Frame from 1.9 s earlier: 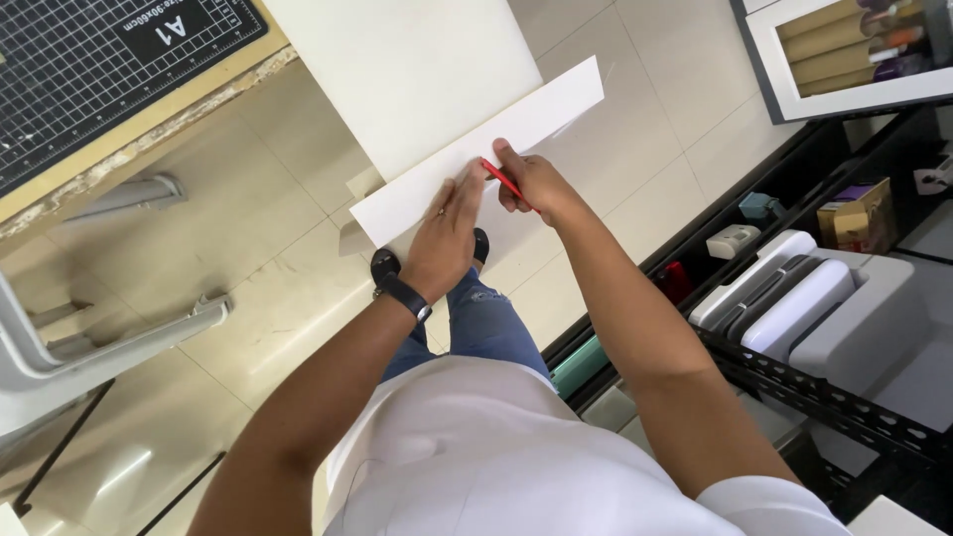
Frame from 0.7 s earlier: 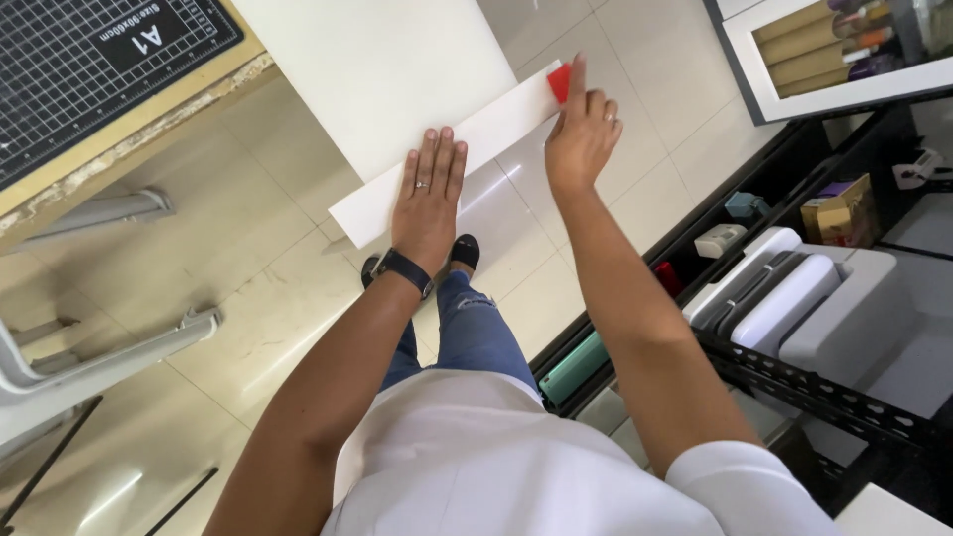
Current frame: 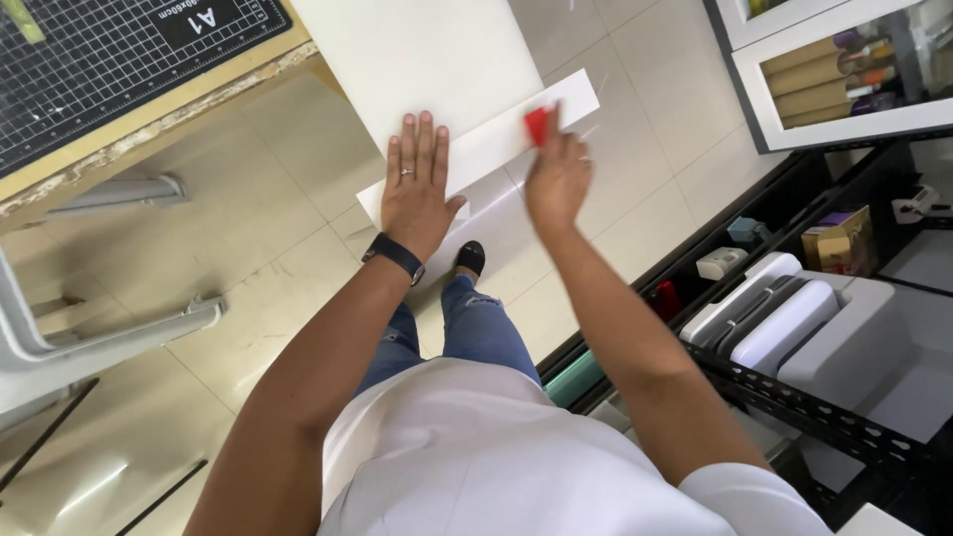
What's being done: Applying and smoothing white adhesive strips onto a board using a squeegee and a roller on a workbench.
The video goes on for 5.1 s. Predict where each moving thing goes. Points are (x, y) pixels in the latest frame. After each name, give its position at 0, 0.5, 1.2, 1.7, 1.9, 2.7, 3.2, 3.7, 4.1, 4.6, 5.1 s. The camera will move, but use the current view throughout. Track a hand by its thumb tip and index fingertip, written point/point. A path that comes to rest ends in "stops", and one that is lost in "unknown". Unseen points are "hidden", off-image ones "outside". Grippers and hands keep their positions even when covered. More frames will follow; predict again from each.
red squeegee: (538, 127) (495, 151) (543, 132) (505, 145) (438, 172) (468, 157) (440, 172) (559, 115) (555, 114) (571, 97) (550, 111)
long narrow board with white adhesive strip: (479, 152) (473, 158) (503, 149) (504, 144) (505, 141) (505, 137) (504, 141) (502, 144) (476, 159) (452, 166) (447, 176)
left hand: (467, 198)/(445, 130) (415, 221)/(340, 149) (426, 219)/(355, 156) (435, 210)/(373, 153) (434, 210)/(374, 152) (433, 209)/(373, 147) (431, 213)/(366, 146) (435, 210)/(356, 151) (403, 228)/(327, 172) (381, 242)/(291, 189) (381, 242)/(300, 185)
right hand: (538, 156)/(546, 115) (505, 180)/(511, 136) (541, 160)/(554, 118) (506, 178)/(514, 132) (460, 201)/(453, 153) (473, 191)/(477, 145) (462, 199)/(457, 155) (555, 147)/(562, 111) (557, 155)/(563, 119) (578, 149)/(581, 82) (564, 146)/(566, 93)

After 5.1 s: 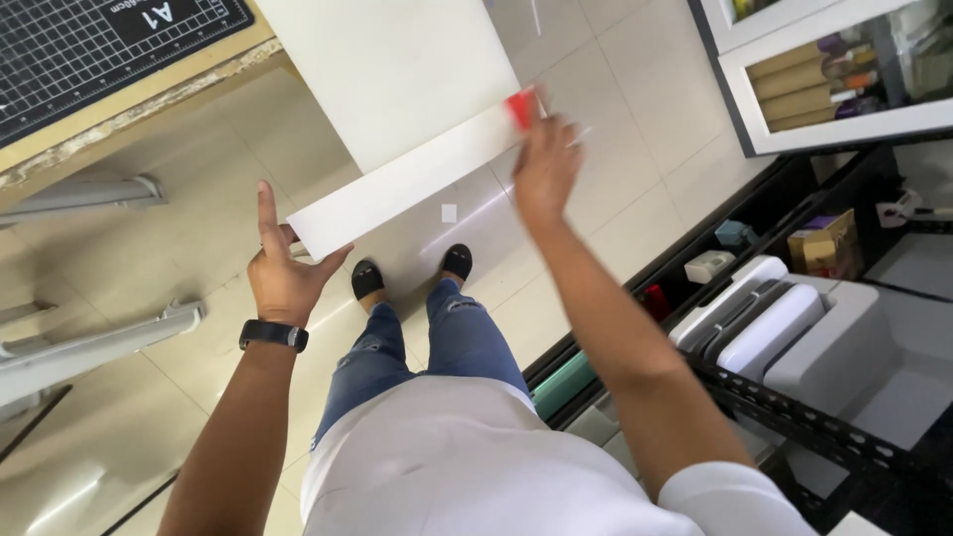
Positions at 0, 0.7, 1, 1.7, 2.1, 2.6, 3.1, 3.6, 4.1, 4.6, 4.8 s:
red squeegee: (521, 109) (543, 120) (523, 111) (525, 114) (527, 126) (502, 123) (430, 161) (514, 120) (458, 171) (407, 162) (433, 194)
long narrow board with white adhesive strip: (415, 176) (427, 170) (428, 180) (431, 178) (429, 179) (420, 182) (427, 177) (471, 142) (467, 149) (464, 148) (474, 145)
left hand: (348, 245)/(257, 186) (476, 196)/(473, 163) (492, 163)/(490, 144) (486, 168)/(480, 149) (477, 171)/(471, 152) (468, 177)/(455, 159) (468, 177)/(436, 166) (496, 157)/(490, 141) (417, 205)/(395, 191) (396, 221)/(308, 179) (411, 211)/(329, 168)
right hand: (537, 145)/(536, 90) (563, 129)/(546, 112) (551, 110)/(527, 107) (546, 112)/(531, 111) (543, 113)/(529, 111) (523, 119)/(502, 111) (457, 157)/(425, 150) (533, 130)/(512, 108) (478, 156)/(452, 152) (443, 148)/(403, 147) (458, 170)/(424, 174)

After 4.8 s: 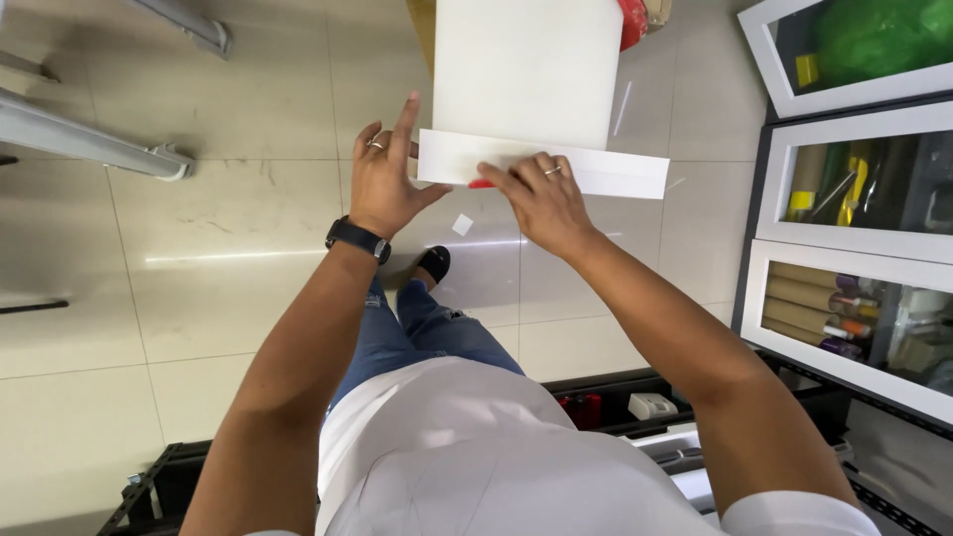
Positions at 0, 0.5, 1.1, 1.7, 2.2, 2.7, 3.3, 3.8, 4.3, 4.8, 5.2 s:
red squeegee: (481, 183) (441, 147) (428, 164) (564, 153) (495, 156) (431, 150) (503, 159) (441, 154) (435, 170) (427, 143) (422, 171)
left hand: (450, 188)/(409, 101) (449, 188)/(417, 103) (449, 182)/(415, 103) (451, 188)/(418, 102) (451, 189)/(410, 102) (449, 191)/(407, 105) (434, 177)/(410, 101) (428, 168)/(424, 130) (423, 166)/(421, 130) stops
right hand: (515, 178)/(485, 161) (471, 155)/(439, 130) (455, 167)/(422, 148) (574, 161)/(560, 135) (516, 165)/(498, 144) (456, 164)/(432, 134) (515, 182)/(528, 162) (458, 185)/(466, 143) (463, 182)/(443, 154) (451, 162)/(434, 142) (448, 178)/(428, 161)

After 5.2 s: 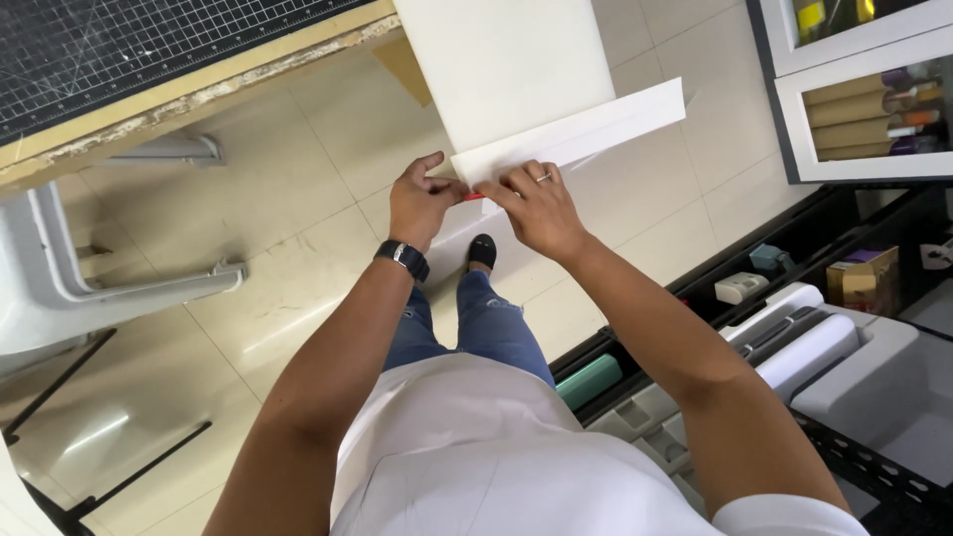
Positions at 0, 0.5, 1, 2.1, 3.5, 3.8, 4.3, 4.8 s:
red squeegee: (474, 195) (494, 141) (590, 133) (450, 191) (618, 110) (657, 113) (633, 118) (638, 112)
long narrow board with white adhesive strip: (569, 136) (569, 134) (569, 137) (519, 156) (510, 158) (550, 154) (525, 164) (532, 161)
left hand: (466, 187)/(443, 154) (464, 189)/(444, 153) (478, 200)/(433, 128) (430, 225)/(381, 168) (425, 231)/(377, 170) (490, 220)/(458, 155) (592, 155)/(594, 134) (589, 154)/(598, 133)
right hand: (497, 190)/(475, 185) (521, 160)/(504, 138) (578, 163)/(588, 133) (495, 207)/(486, 173) (616, 148)/(622, 114) (660, 131)/(671, 99) (650, 119)/(640, 109) (656, 112)/(644, 107)

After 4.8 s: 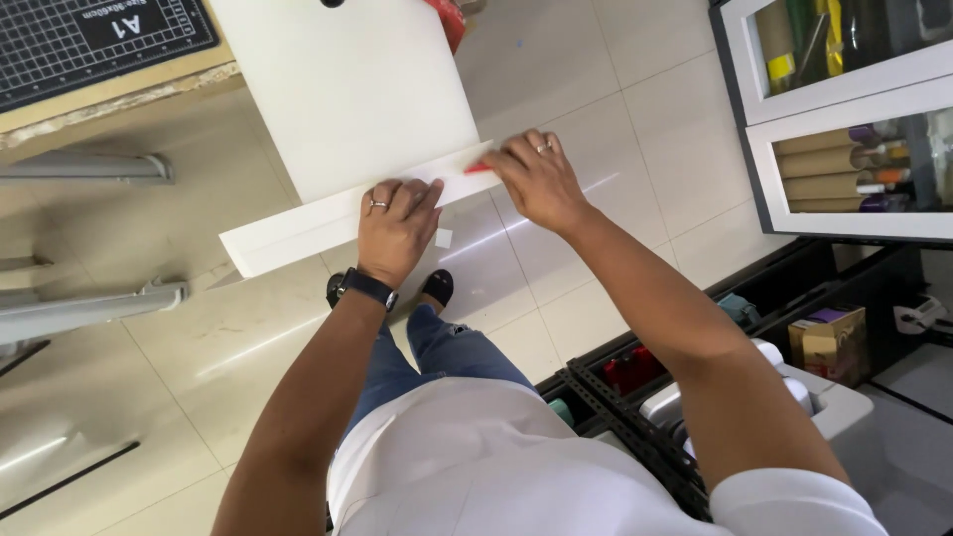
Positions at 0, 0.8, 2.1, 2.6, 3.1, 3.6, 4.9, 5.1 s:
red squeegee: (478, 167) (423, 179) (494, 160) (451, 178) (399, 198) (495, 160) (450, 188) (443, 184)
left hand: (438, 205)/(441, 185) (425, 208)/(394, 174) (388, 223)/(378, 177) (377, 229)/(365, 176) (372, 231)/(361, 179) (370, 230)/(356, 180) (257, 283)/(151, 198) (246, 279)/(171, 213)
right hand: (496, 168)/(483, 162) (441, 177)/(427, 169) (500, 200)/(496, 161) (458, 206)/(456, 165) (429, 224)/(420, 192) (494, 197)/(494, 160) (459, 213)/(468, 177) (458, 207)/(460, 171)

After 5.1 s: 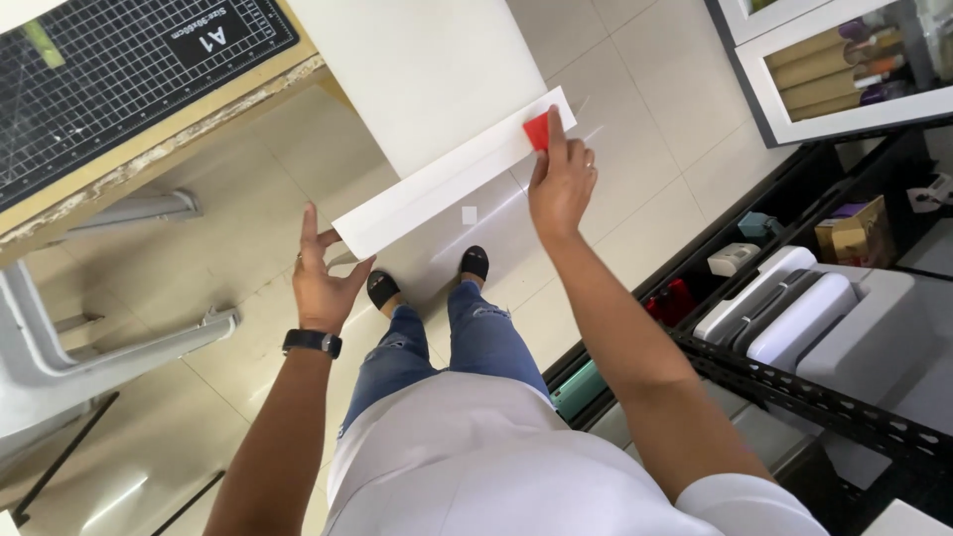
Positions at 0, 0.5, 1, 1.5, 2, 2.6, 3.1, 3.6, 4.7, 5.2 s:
red squeegee: (538, 131) (498, 153) (528, 137) (422, 198) (429, 190) (432, 208) (419, 206) (428, 224) (558, 134) (445, 183)
long narrow board with white adhesive strip: (454, 173) (511, 141) (512, 139) (507, 142) (504, 143) (506, 147) stops
left hand: (372, 260)/(305, 207) (428, 216)/(378, 171) (431, 219)/(379, 168) (431, 220)/(385, 169) (412, 207)/(381, 173) (439, 226)/(416, 194) (439, 216)/(420, 203) (438, 218)/(419, 203) stops
right hand: (550, 152)/(558, 112) (510, 175)/(506, 145) (521, 174)/(521, 141) (446, 213)/(433, 180) (450, 189)/(421, 173) (455, 197)/(425, 198) (446, 195)/(415, 199) (448, 206)/(422, 210) (551, 157)/(565, 125) (470, 197)/(470, 169)

